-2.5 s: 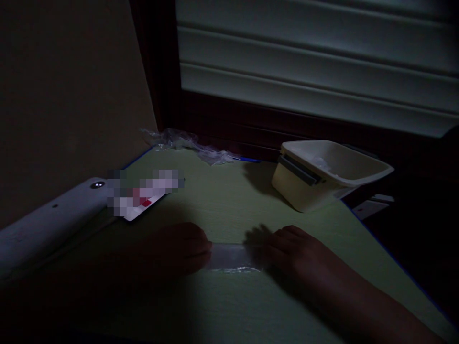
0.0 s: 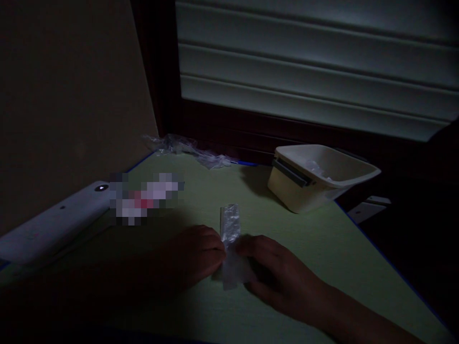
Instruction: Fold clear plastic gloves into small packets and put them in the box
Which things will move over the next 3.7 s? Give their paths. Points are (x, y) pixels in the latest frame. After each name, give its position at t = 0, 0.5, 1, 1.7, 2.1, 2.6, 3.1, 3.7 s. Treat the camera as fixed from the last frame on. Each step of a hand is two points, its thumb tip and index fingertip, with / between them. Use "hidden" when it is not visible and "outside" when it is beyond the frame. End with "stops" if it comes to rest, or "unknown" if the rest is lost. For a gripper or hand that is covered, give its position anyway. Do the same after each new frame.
clear plastic glove: (231, 247) (231, 236) (234, 241) (236, 244) (235, 244) (236, 243) (234, 250) (222, 251)
left hand: (222, 260)/(222, 266) (224, 259)/(220, 269) (221, 246)/(218, 258) (225, 253)/(230, 257) (216, 257)/(233, 253) (216, 253)/(229, 254) (218, 247)/(225, 246) (212, 239)/(223, 232)
right hand: (247, 275)/(231, 257) (240, 262)/(235, 267) (242, 255)/(246, 245) (241, 264)/(232, 267) (244, 279)/(234, 268) (247, 267)/(239, 268) (241, 259)/(232, 249) (233, 268)/(222, 261)

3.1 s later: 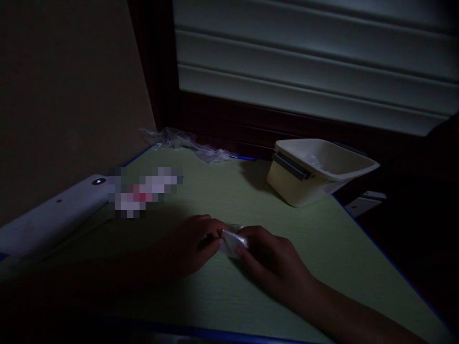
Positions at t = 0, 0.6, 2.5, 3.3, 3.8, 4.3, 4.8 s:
clear plastic glove: (233, 242) (221, 244) (237, 236) hidden hidden hidden hidden
cream plastic box: (317, 171) (317, 171) (317, 171) (309, 166) (313, 170) (318, 169) (319, 163)
left hand: (218, 239)/(224, 238) (211, 232)/(223, 225) unknown
right hand: (240, 251)/(231, 241) (232, 259)/(222, 253) (240, 232)/(241, 235) (330, 159)/(328, 160) (302, 176)/(304, 174) (308, 191)/(312, 191) (296, 152)/(291, 158)

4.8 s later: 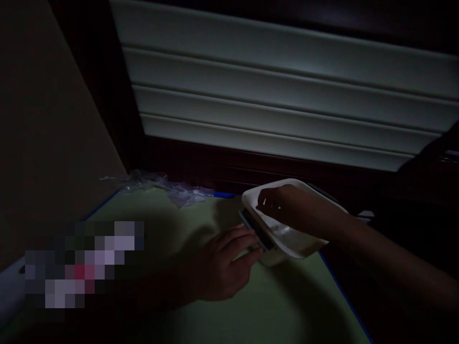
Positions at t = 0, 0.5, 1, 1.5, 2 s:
clear plastic glove: hidden (196, 199) (191, 221) (181, 258) (168, 273)
left hand: (246, 262)/(262, 254) (168, 281)/(179, 266) (170, 287)/(180, 267) (170, 281)/(174, 263) (163, 265)/(169, 274)
right hand: (264, 211)/(260, 217) (204, 214)/(203, 207) unknown

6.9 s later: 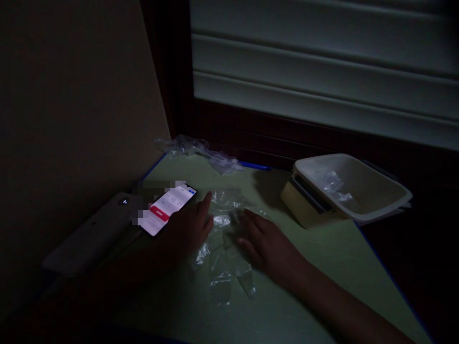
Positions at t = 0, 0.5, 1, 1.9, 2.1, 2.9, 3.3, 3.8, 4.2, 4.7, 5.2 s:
clear plastic glove: (228, 244) (241, 250) (240, 248) (238, 240) (237, 240) (237, 242) (240, 240) (243, 238) (237, 236) (234, 239) (234, 240)
left hand: (210, 215)/(211, 196) (223, 250)/(230, 226) (217, 251)/(221, 251) (203, 266)/(213, 264) (213, 259)/(219, 251) (217, 264)/(221, 263) (215, 264)/(225, 259) (217, 267)/(225, 264) (217, 269)/(224, 265) (219, 271)/(220, 271) (221, 275)/(217, 272)
right hand: (240, 241)/(238, 219) (267, 262)/(257, 218) (254, 269)/(244, 265) (233, 276)/(228, 284) (236, 255)/(236, 262) (238, 251)/(232, 247) (239, 276)/(236, 277) (233, 317)/(230, 315) (236, 240)/(233, 249) (231, 234)/(227, 233) (234, 237)/(227, 237)

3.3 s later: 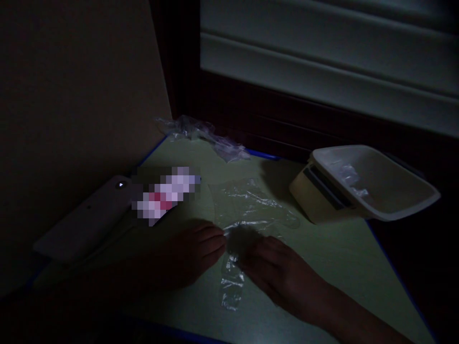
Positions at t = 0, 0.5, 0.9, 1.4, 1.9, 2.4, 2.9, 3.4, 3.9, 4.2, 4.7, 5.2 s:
left hand: (218, 254)/(229, 249) (220, 257)/(228, 254) (220, 260)/(227, 256) (222, 262)/(223, 261) (224, 266)/(220, 262) (224, 261)/(228, 258) (224, 265)/(231, 260) (224, 270)/(229, 266) (226, 270)/(230, 266) (230, 273)/(234, 265) (230, 280)/(233, 264) (230, 271)/(232, 266)
right hand: (244, 268)/(240, 269) (237, 309)/(233, 307) (243, 232)/(238, 241) (235, 224)/(231, 223) (238, 228)/(231, 227) (256, 287)/(251, 291) (247, 301)/(243, 306) (254, 234)/(248, 240) (269, 236)/(258, 227) (252, 258)/(242, 250) (244, 263)/(237, 242) (280, 282)/(264, 276)

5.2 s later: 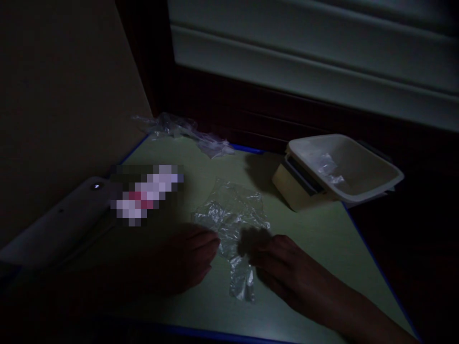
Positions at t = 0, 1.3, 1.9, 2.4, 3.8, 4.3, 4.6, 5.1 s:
clear plastic glove: (233, 224) (227, 220) (229, 216) (240, 222) (240, 218) (242, 214) (241, 215) (241, 218)
left hand: (213, 264)/(216, 260) (226, 282)/(227, 271) (230, 279)/(229, 268) (227, 267)/(230, 253) (244, 280)/(246, 267) (246, 289)/(252, 264) (242, 274)/(242, 256) (208, 240)/(210, 229)
right hand: (261, 270)/(246, 265) (230, 229)/(228, 234) (243, 251)/(240, 254) (275, 264)/(258, 259) (261, 231)/(256, 227) (275, 241)/(264, 243) (264, 247)/(255, 241) (273, 257)/(260, 248)

